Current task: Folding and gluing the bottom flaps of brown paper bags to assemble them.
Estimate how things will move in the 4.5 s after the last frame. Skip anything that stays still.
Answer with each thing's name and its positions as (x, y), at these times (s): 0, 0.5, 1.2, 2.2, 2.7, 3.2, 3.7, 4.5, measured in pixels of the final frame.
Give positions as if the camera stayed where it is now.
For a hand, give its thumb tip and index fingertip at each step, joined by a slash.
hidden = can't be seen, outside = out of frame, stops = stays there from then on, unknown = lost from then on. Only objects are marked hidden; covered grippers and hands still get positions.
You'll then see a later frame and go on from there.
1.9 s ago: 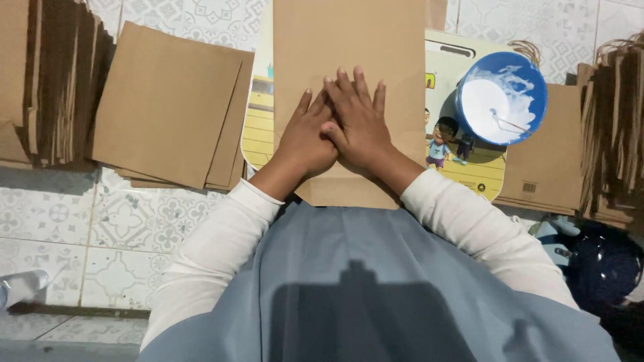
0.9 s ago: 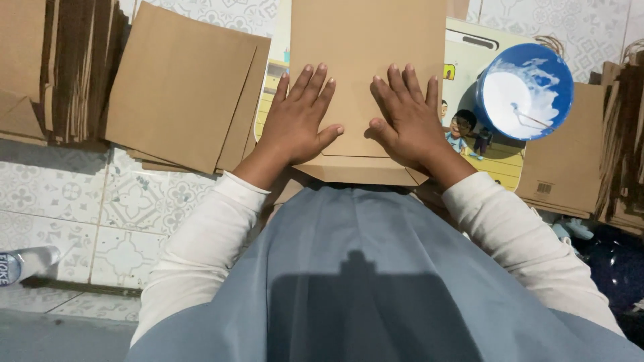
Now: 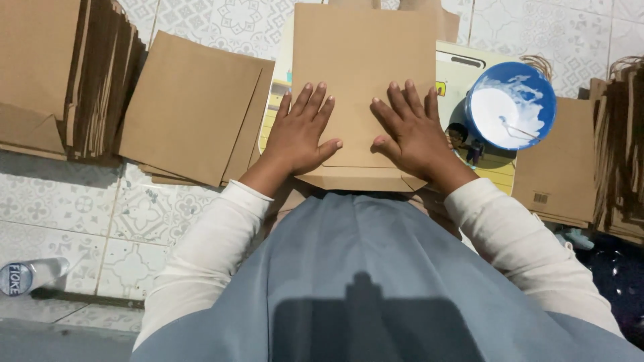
brown paper bag: (363, 97) (361, 100) (328, 85) (341, 80) (347, 80) (347, 80) (343, 85) (343, 87)
thin glue applicator stick: (516, 129) (516, 129) (516, 129) (522, 124) (502, 131) stops
left hand: (341, 144)/(330, 101) (343, 144)/(333, 104) (329, 128)/(306, 98) (398, 150)/(395, 107) (400, 149)/(398, 106) (401, 151)/(396, 110) (391, 164)/(388, 122) (390, 166)/(387, 124)
right hand: (370, 138)/(376, 102) (369, 139)/(375, 101) (547, 132)/(558, 125) (545, 142)/(550, 142) (523, 142)/(522, 142) (518, 148)/(515, 145) (522, 144)/(517, 144) (527, 138)/(516, 146)

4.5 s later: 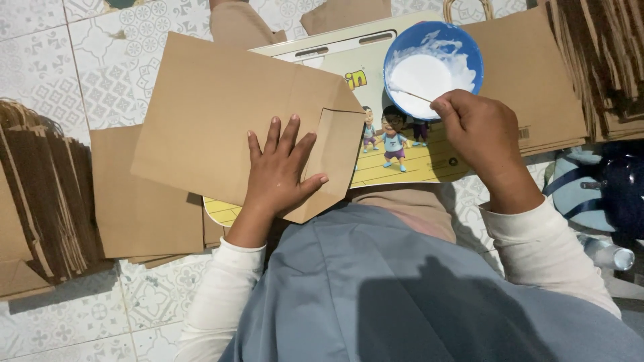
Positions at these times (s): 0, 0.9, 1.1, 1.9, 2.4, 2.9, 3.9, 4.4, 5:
thin glue applicator stick: (416, 97) (411, 102) (395, 113) (387, 119) (386, 118) (371, 127) (371, 129) (369, 122) (365, 134)
left hand: (328, 178)/(311, 137) (328, 178)/(311, 137) (328, 179)/(312, 138) (327, 184)/(313, 140) (327, 185)/(313, 141) (313, 197)/(313, 152) (341, 186)/(336, 147) stops
right hand: (443, 99)/(440, 107) (436, 109)/(431, 116) (423, 121)/(419, 125) (414, 126)/(411, 130) (412, 124)/(410, 129) (393, 135)/(394, 135) (393, 136)/(394, 135) (390, 127)/(390, 129) (385, 143)/(389, 141)

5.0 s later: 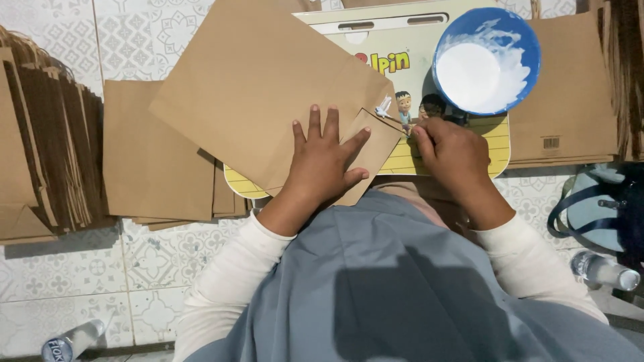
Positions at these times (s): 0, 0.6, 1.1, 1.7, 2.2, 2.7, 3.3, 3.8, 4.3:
thin glue applicator stick: (397, 121) (402, 114) (406, 110) (410, 106) (399, 116) (396, 125) (402, 120) (396, 125) (393, 127)
right hand: (420, 133)/(423, 131) (421, 128)/(427, 129) (430, 122)/(431, 123) (433, 118)/(435, 117) (420, 128)/(421, 126) (417, 138)/(419, 136) (421, 134)/(424, 131) (418, 139)/(419, 138) (414, 139)/(414, 138)

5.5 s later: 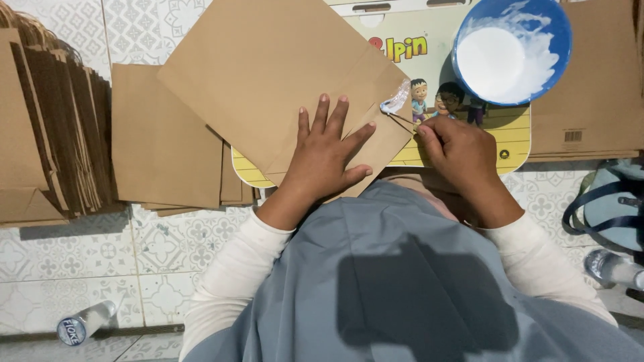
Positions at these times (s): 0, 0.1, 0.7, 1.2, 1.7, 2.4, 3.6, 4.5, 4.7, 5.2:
brown paper bag: (285, 85) (285, 86) (285, 85) (285, 85) (284, 86) (300, 75) (310, 72) stops
thin glue applicator stick: (401, 118) (401, 118) (399, 120) (407, 124) (418, 115) (426, 118) (407, 114) (396, 126) (396, 136) (401, 132)
left hand: (369, 172)/(372, 126) (369, 172)/(372, 126) (368, 171)/(372, 125) (368, 171)/(372, 125) (368, 172)/(371, 126) (336, 174)/(356, 137) (357, 161)/(346, 124) stops
right hand: (424, 131)/(425, 130) (425, 131)/(425, 130) (422, 133)/(423, 130) (435, 132)/(437, 131) (440, 129)/(444, 126) (461, 133)/(462, 127) (442, 126)/(435, 116) (433, 131)/(419, 118) (428, 135)/(421, 129) (441, 135)/(426, 131)

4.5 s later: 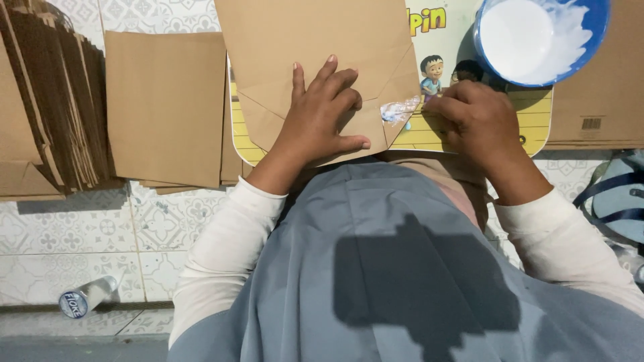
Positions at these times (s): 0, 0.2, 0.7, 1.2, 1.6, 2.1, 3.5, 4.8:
brown paper bag: (318, 55) (318, 55) (317, 56) (317, 55) (318, 54) (318, 55) (263, 70) (266, 94)
thin glue applicator stick: (406, 114) (406, 125) (411, 120) (404, 106) (403, 113) (408, 108) (430, 135) (403, 119)
left hand: (364, 149)/(354, 111) (365, 149)/(353, 112) (363, 149)/(353, 111) (363, 149)/(353, 112) (364, 150)/(354, 111) (363, 151)/(353, 112) (356, 79)/(334, 48) (368, 132)/(359, 96)
right hand: (445, 120)/(431, 105) (440, 124)/(433, 117) (453, 124)/(439, 119) (442, 111)/(433, 101) (443, 116)/(432, 108) (457, 116)/(440, 104) (449, 146)/(445, 141) (433, 129)/(429, 120)

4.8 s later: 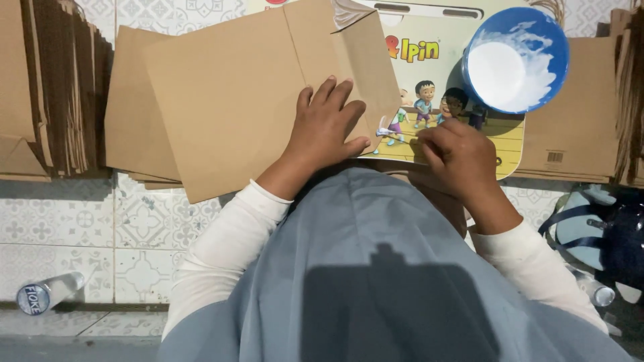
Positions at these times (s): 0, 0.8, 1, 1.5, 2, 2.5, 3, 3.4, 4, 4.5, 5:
thin glue applicator stick: (399, 135) (408, 130) (413, 120) (522, 71) (521, 69) (492, 86) (391, 136) (386, 153) (403, 126) (387, 153) (404, 132)
left hand: (368, 143)/(361, 108) (366, 144)/(361, 109) (365, 146)/(362, 110) (353, 158)/(356, 122) (354, 157)/(356, 122) (354, 156)/(358, 118) stops
right hand: (426, 147)/(423, 138) (433, 138)/(431, 129) (436, 133)/(435, 127) (553, 88)/(553, 81) (551, 84)/(551, 80) (520, 107)/(517, 100) (416, 145)/(414, 139) (413, 159)/(411, 151) (435, 136)/(431, 129) (415, 161)/(414, 154) (432, 140)/(428, 134)

